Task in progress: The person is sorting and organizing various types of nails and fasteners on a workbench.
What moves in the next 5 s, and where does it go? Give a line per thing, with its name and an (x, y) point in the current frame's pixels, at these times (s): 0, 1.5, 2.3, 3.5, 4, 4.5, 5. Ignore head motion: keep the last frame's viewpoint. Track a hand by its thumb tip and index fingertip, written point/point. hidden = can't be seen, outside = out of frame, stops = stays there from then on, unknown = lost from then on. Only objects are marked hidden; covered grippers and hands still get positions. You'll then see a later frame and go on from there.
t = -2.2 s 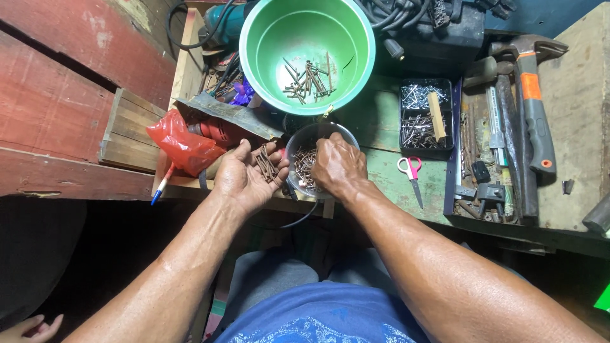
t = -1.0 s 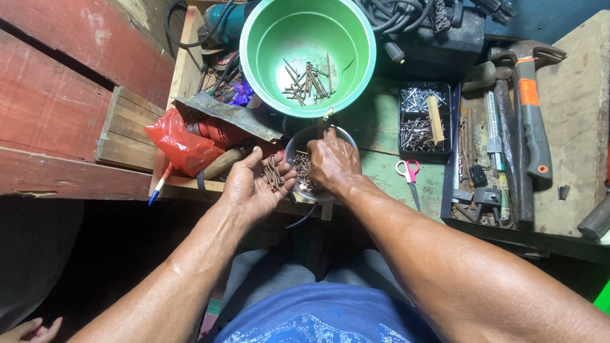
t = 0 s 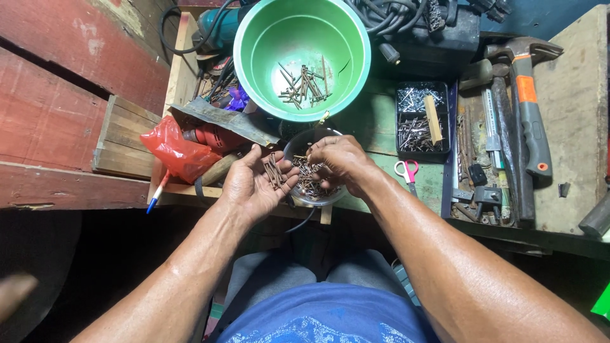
bunch of rusty nails: (274, 171) (273, 178) (276, 176) (305, 88) stops
left hand: (255, 145)/(281, 153) (260, 152)/(281, 160) (260, 149)/(283, 157) (268, 62)/(264, 67) (289, 165)/(290, 163) (285, 162)/(289, 160) (282, 161)/(287, 161)
right hand: (311, 159)/(310, 157) (327, 171)/(326, 171) (335, 158)/(328, 161) (345, 161)/(341, 160) (326, 171)/(327, 170) (321, 166)/(319, 170) (317, 163)/(323, 162)

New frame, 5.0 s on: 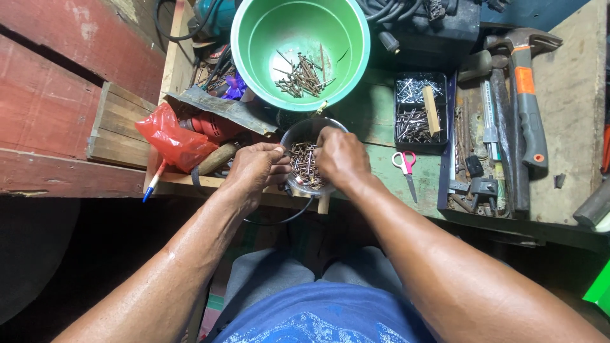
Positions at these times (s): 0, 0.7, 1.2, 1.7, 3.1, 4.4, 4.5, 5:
left hand: (280, 149)/(285, 148) (291, 144)/(295, 146) (276, 148)/(281, 152) (275, 148)/(279, 151) (276, 145)/(278, 147) (278, 136)/(292, 145) (275, 141)/(284, 146) (270, 147)/(279, 148)
right hand: (315, 151)/(321, 150) (308, 148)/(313, 148) (321, 165)/(316, 162) (314, 156)/(309, 159) (308, 141)/(309, 131) (309, 126)/(305, 128) (327, 142)/(319, 139) (334, 154)/(318, 145)

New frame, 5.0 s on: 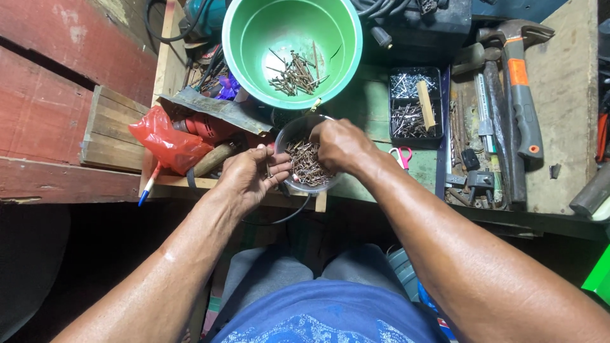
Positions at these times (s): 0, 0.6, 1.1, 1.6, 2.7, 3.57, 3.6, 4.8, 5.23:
right hand: (329, 153)/(313, 145) (315, 159)/(309, 150) (312, 161)/(310, 153) (314, 168)/(302, 163) (287, 138)/(286, 138) (312, 156)/(318, 153) (311, 157)/(316, 154) (326, 143)/(312, 132) (318, 147)/(319, 149)

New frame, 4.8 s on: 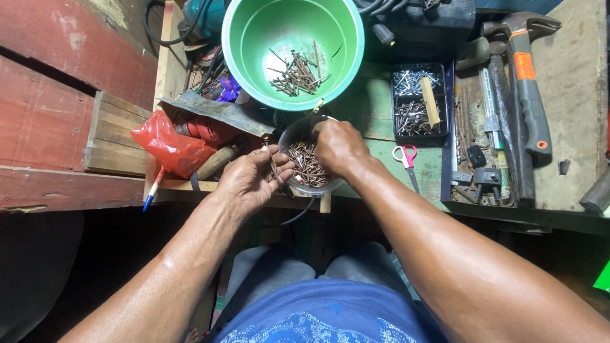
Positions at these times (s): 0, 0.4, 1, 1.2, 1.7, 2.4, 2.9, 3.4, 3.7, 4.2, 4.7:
left hand: (266, 147)/(276, 147) (263, 148)/(275, 148) (266, 149)/(275, 149) (267, 150)/(275, 149) (269, 140)/(284, 146) (259, 147)/(269, 148) (256, 144)/(271, 148) (242, 143)/(270, 150) (242, 143)/(270, 150) (258, 132)/(284, 141) (267, 149)/(275, 147)
right hand: (329, 144)/(315, 132) (322, 148)/(323, 150) (325, 153)/(325, 153) (331, 144)/(332, 147) (306, 139)/(308, 152) (314, 151)/(302, 147) (312, 166)/(305, 157) (315, 165)/(303, 159) (307, 163)/(301, 157) (301, 146)/(298, 144) (322, 167)/(325, 168)

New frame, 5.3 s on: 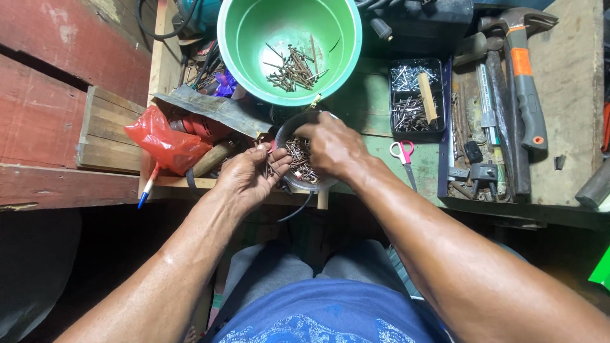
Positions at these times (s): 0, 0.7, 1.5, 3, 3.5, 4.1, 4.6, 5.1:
left hand: (263, 146)/(270, 145) (259, 148)/(265, 146) (262, 139)/(280, 149) (258, 152)/(270, 153) (261, 151)/(269, 152) (248, 138)/(277, 145) (262, 150)/(272, 149) (263, 150)/(272, 150)
right hand: (323, 154)/(300, 139) (315, 156)/(313, 158) (322, 144)/(320, 151) (320, 159)/(317, 158) (314, 148)/(316, 156) (304, 145)/(298, 141) (328, 152)/(326, 159) (316, 158)/(313, 157)

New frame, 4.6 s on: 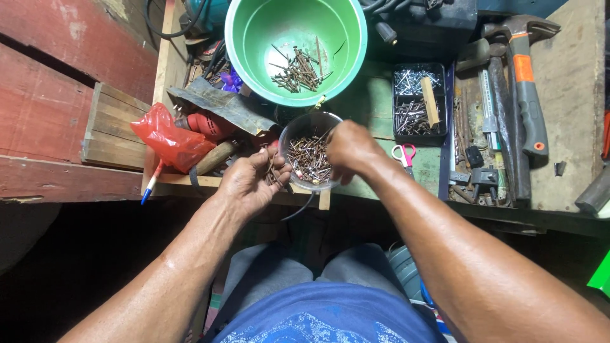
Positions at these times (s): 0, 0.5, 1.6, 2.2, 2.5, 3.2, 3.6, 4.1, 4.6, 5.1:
right hand: (331, 153)/(329, 160) (319, 159)/(316, 158) (323, 130)/(322, 134) (319, 138)/(324, 144) (333, 148)/(322, 146) (322, 140)/(319, 140) (326, 150)/(313, 130) (324, 165)/(317, 163) (312, 155)/(306, 148) (317, 151)/(305, 140)

